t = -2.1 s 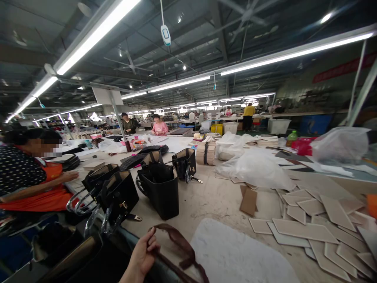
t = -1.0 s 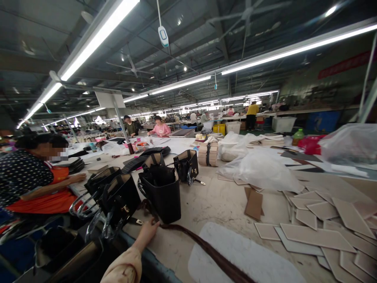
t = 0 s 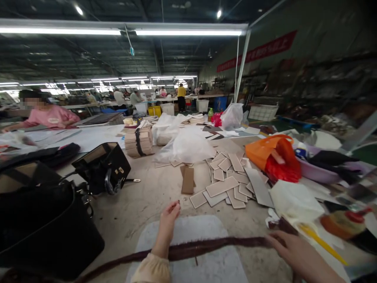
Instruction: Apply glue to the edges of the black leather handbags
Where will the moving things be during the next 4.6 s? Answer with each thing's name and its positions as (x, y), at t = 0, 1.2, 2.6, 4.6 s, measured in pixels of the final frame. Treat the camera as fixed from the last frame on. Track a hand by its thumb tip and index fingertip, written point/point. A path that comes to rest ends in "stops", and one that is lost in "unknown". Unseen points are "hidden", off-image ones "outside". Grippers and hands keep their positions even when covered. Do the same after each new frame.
stack of beige and brown panels: (188, 179) (179, 178) (186, 202) (187, 206)
left hand: (181, 205)/(180, 204) (173, 191)/(176, 194) (180, 197)/(185, 193) (179, 193)/(179, 194)
right hand: (267, 237)/(271, 244) (177, 178)/(178, 176) (222, 160)/(228, 157) (231, 154)/(235, 152)

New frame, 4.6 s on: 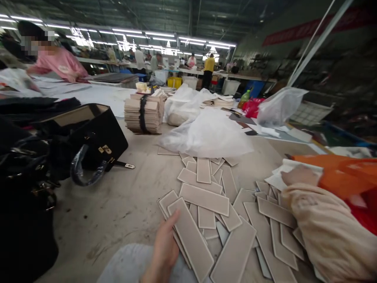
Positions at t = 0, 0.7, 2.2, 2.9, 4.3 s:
stack of beige and brown panels: (187, 238) (178, 242) (189, 186) (158, 224) (162, 212)
white paper sheet: (292, 171) (289, 180) stops
left hand: (179, 210)/(180, 205) (167, 206)/(167, 199) (157, 231)/(153, 192) (155, 217)/(160, 198) (151, 206)/(153, 199)
right hand: (276, 166)/(282, 165) (182, 202)/(185, 197) (175, 224)/(194, 189) (162, 197)/(161, 183) unknown

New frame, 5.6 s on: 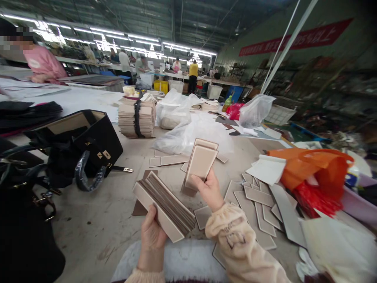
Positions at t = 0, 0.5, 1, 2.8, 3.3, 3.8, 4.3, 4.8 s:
stack of beige and brown panels: (165, 207) (163, 208) (168, 209) hidden (172, 211) (171, 213) (168, 212) (168, 213)
left hand: (155, 205)/(158, 199) (148, 208)/(151, 195) (152, 204)/(157, 198) unknown
right hand: (193, 177)/(197, 164) (171, 203)/(165, 191) (261, 197)/(265, 190) (163, 155)/(166, 152) (167, 172)/(169, 164) (195, 169)/(207, 161) (191, 177)/(195, 157) (211, 206)/(192, 190)

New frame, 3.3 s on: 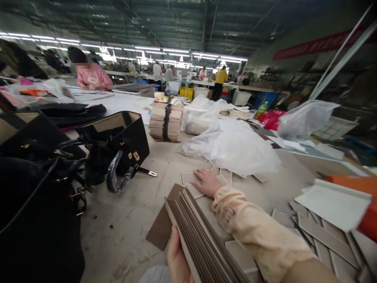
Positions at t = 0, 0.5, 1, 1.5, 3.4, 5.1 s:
stack of beige and brown panels: (200, 240) (202, 246) (198, 242) (196, 241) (189, 234) hidden
brown rectangular panel: hidden (219, 183) (217, 181) (223, 174) stops
left hand: (177, 228)/(190, 219) (182, 228)/(191, 221) (179, 227)/(187, 219) (173, 226)/(180, 217) (165, 227)/(185, 216) unknown
right hand: (192, 183)/(193, 173) (225, 185)/(240, 177) (221, 195)/(226, 170) (250, 242)/(223, 213) (221, 196)/(221, 192) unknown

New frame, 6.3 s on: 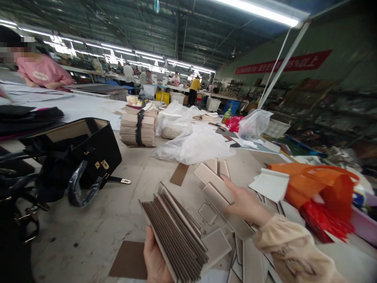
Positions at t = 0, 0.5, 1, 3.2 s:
stack of beige and brown panels: (174, 232) (162, 231) (164, 231) (175, 230)
left hand: (155, 228)/(167, 221) (142, 225)/(151, 215) (139, 231)/(153, 219) (163, 218)/(159, 213)
right hand: (231, 208)/(225, 176) (200, 219)/(189, 189) (200, 200)/(208, 175) (168, 225)/(176, 192)

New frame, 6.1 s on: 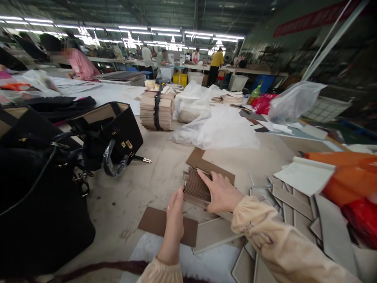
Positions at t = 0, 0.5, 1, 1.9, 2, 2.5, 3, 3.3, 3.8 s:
stack of beige and brown panels: (203, 191) (207, 190) (213, 197) (209, 186) (210, 187) (209, 192) (202, 186) (207, 203) (204, 203)
beige panel with brown back: hidden (201, 181) (205, 182) (216, 218) (217, 221) (218, 217) hidden hidden hidden
left hand: (179, 189)/(183, 186) (188, 192)/(187, 185) (207, 235)/(189, 187) (195, 212)/(186, 184) (192, 209)/(187, 185) (201, 237)/(194, 193) unknown
right hand: (211, 208)/(199, 170) (208, 210)/(203, 176) (213, 199)/(205, 174) (229, 216)/(215, 207) (232, 217)/(219, 212) (210, 180)/(210, 164) (201, 177)/(202, 176) (207, 217)/(202, 181) (213, 231)/(204, 184)

